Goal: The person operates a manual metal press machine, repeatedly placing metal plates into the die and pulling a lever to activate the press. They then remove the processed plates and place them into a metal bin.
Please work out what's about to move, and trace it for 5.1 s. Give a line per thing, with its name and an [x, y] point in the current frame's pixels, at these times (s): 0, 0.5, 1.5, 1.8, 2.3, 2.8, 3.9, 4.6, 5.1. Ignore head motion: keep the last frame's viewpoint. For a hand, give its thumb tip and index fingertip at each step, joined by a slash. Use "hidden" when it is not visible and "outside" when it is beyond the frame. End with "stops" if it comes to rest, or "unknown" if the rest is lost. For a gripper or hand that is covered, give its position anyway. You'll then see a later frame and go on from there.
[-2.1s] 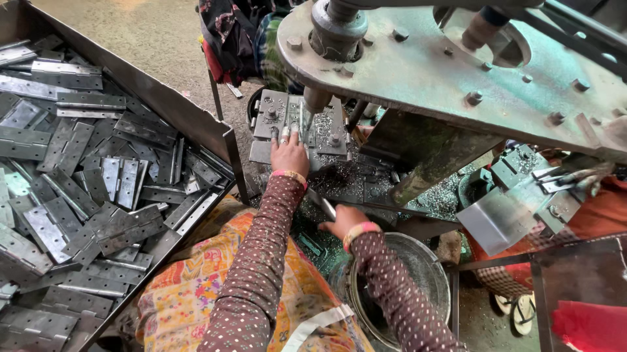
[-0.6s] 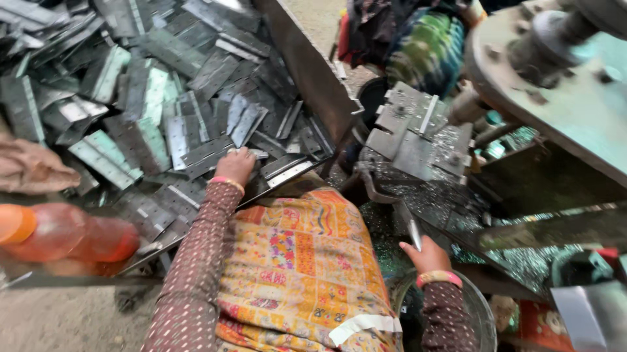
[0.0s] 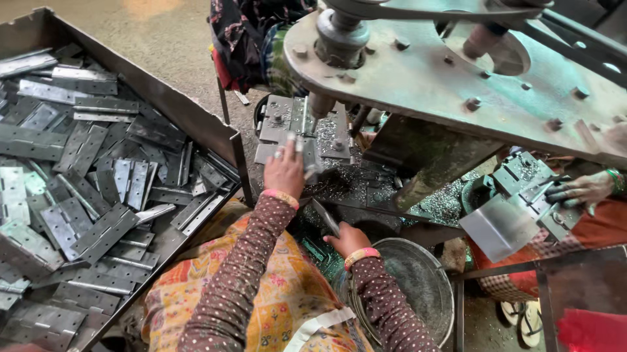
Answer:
metal press lever handle: [326, 218] [327, 213] [326, 233] [326, 208] [327, 211] [325, 213] [324, 209] [322, 205] [323, 219]
steel hinge: [299, 155] [301, 160] [301, 140] [298, 129] [300, 127] [298, 128] [302, 142] [303, 150] [289, 122]
left hand: [313, 167]/[297, 153] [311, 178]/[303, 169] [302, 162]/[297, 155] [304, 159]/[301, 153] [299, 157]/[299, 158] [298, 155]/[296, 156] [313, 153]/[303, 153] [304, 169]/[300, 160] [295, 156]/[293, 148]
right hand: [325, 238]/[340, 235] [321, 234]/[339, 227] [326, 247]/[340, 245] [325, 232]/[341, 226] [326, 235]/[342, 229] [322, 224]/[340, 223] [334, 199]/[350, 195] [325, 211]/[344, 203] [324, 240]/[338, 231]

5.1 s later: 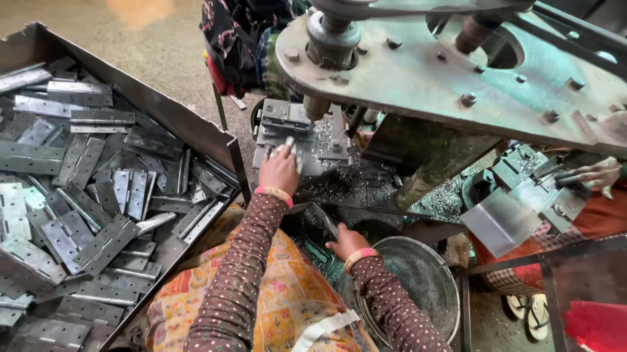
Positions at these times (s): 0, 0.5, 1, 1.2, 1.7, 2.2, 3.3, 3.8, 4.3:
metal press lever handle: [326, 222] [327, 217] [330, 214] [328, 224] [330, 230] [327, 227] [334, 226] [339, 227] [333, 221]
steel hinge: [287, 126] [291, 147] [303, 145] [301, 143] [300, 138] [300, 131] [300, 121] stops
steel hinge: [107, 245] [107, 245] [107, 245] [107, 245] [107, 245] [107, 245] [107, 245] [139, 235] [303, 165]
left hand: [294, 161]/[292, 152] [289, 155]/[277, 153] [307, 166]/[300, 166] [302, 164]/[296, 166] [301, 163]/[296, 161] [306, 157]/[300, 156] [154, 246]/[149, 233] [134, 243]/[124, 229] [310, 183]/[298, 170]
right hand: [328, 243]/[342, 233] [326, 240]/[343, 229] [329, 238]/[346, 227] [328, 242]/[343, 234] [329, 249]/[344, 245] [327, 250]/[342, 241] [335, 245]/[353, 242] [336, 245]/[352, 239] [332, 243]/[349, 234]

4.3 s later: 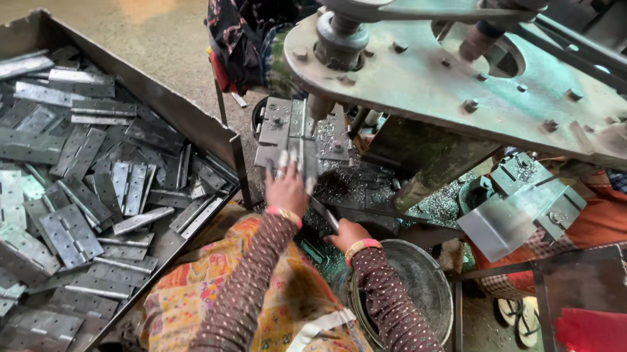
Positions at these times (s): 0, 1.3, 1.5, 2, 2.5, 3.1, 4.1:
steel hinge: [301, 159] [298, 152] [298, 150] [296, 152] [299, 146] [302, 131] [300, 128]
left hand: [307, 177]/[296, 164] [301, 168]/[294, 162] [300, 166]/[294, 161] [298, 173]/[290, 171] [300, 168]/[294, 162] [304, 157]/[300, 154] [300, 160]/[295, 160]
right hand: [325, 238]/[342, 230] [323, 237]/[339, 230] [321, 241]/[336, 234] [322, 235]/[336, 231] [325, 230]/[340, 225] [327, 231]/[342, 225] [323, 225]/[341, 224]

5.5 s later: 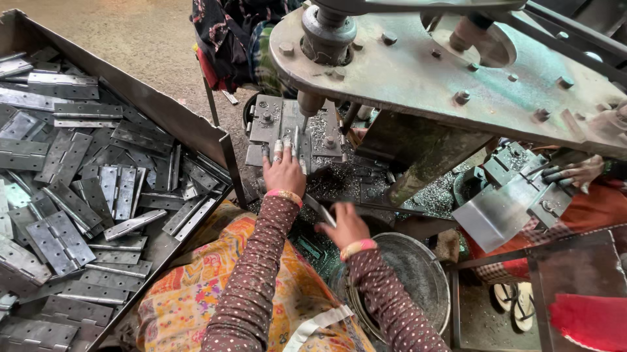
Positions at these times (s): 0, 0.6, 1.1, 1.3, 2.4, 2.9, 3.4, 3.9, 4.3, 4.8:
metal press lever handle: [321, 211] [327, 209] [323, 205] [323, 228] [333, 220] [339, 222] [327, 215] [327, 208] [324, 220] [327, 235]
steel hinge: [295, 149] [298, 142] [294, 127] [296, 123] [299, 116] stops
steel hinge: [60, 243] [60, 243] [60, 243] [60, 243] [60, 243] [61, 240] [255, 151] [301, 156] [297, 146] [302, 154]
left hand: [296, 164]/[293, 159] [299, 162]/[295, 154] [297, 154]/[292, 150] [298, 150]/[294, 141] [142, 220]/[122, 216] [74, 235]/[68, 238] [276, 178]/[267, 160] [304, 174]/[298, 162] [302, 171]/[297, 164] [300, 168]/[295, 162]
right hand: [319, 226]/[337, 212] [327, 231]/[342, 220] [325, 232]/[339, 223] [321, 245]/[335, 240] [335, 237]/[352, 235] [338, 239]/[354, 237] [326, 235]/[343, 231] [324, 232]/[341, 224] [326, 240]/[341, 234] [325, 254]/[340, 253]

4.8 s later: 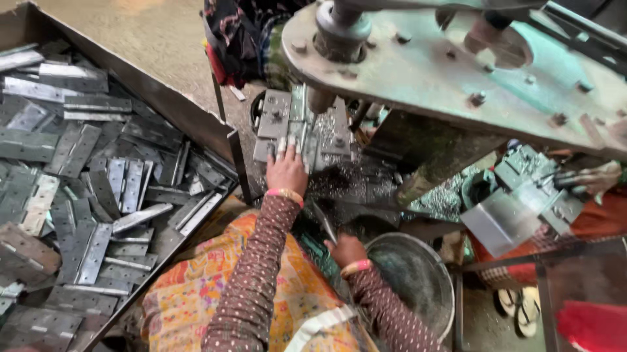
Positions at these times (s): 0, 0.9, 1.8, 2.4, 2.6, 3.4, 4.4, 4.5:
metal press lever handle: [325, 225] [325, 201] [322, 205] [321, 201] [319, 196] [325, 199] [323, 213] [326, 201]
steel hinge: [301, 143] [294, 113] [294, 111] [292, 111] [297, 146] [298, 150] [298, 141] [296, 136]
left hand: [299, 157]/[294, 151] [299, 141]/[295, 138] [295, 139]/[292, 138] [294, 139]/[290, 137] [303, 177]/[297, 165] [308, 165]/[291, 149] [294, 159]/[293, 155] [295, 154]/[293, 150]
right hand: [323, 244]/[337, 243] [324, 225]/[340, 218] [322, 230]/[336, 221] [318, 218]/[337, 216] [324, 190]/[341, 186] [330, 189]/[345, 186] [323, 236]/[336, 224] [325, 226]/[340, 215]

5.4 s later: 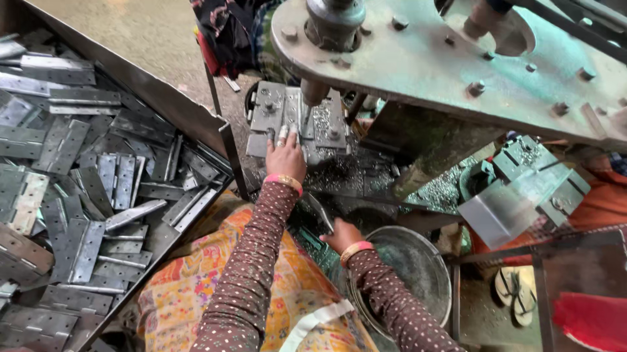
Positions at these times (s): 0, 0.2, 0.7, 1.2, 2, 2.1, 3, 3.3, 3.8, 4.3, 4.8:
metal press lever handle: [321, 214] [324, 203] [335, 216] [336, 214] [328, 206] [328, 205] [330, 204] [330, 203] [322, 204] [325, 214] [326, 220]
steel hinge: [298, 119] [296, 112] [300, 105] [300, 105] [300, 105] [300, 105] [300, 105] [300, 105] [300, 105] [300, 105] hidden
steel hinge: [78, 251] [78, 251] [78, 251] [52, 250] [299, 151] [299, 153] [289, 154] [302, 142] [295, 139] [299, 139] [302, 138]
left hand: [300, 154]/[298, 153] [296, 145]/[293, 148] [254, 178]/[251, 166] [84, 270]/[70, 259] [303, 171]/[290, 151] [303, 176]/[292, 156] [292, 170]/[282, 161] [303, 159]/[297, 153] [298, 163]/[291, 158] [299, 166]/[294, 157] [301, 162]/[296, 152]
right hand: [321, 236]/[337, 231] [324, 225]/[339, 217] [333, 235]/[348, 228] [338, 233]/[354, 233] [326, 229]/[344, 221] [325, 229]/[342, 217] [327, 225]/[345, 220] [327, 225]/[345, 219] [324, 227]/[339, 221] [326, 237]/[339, 232] [326, 242]/[341, 237]

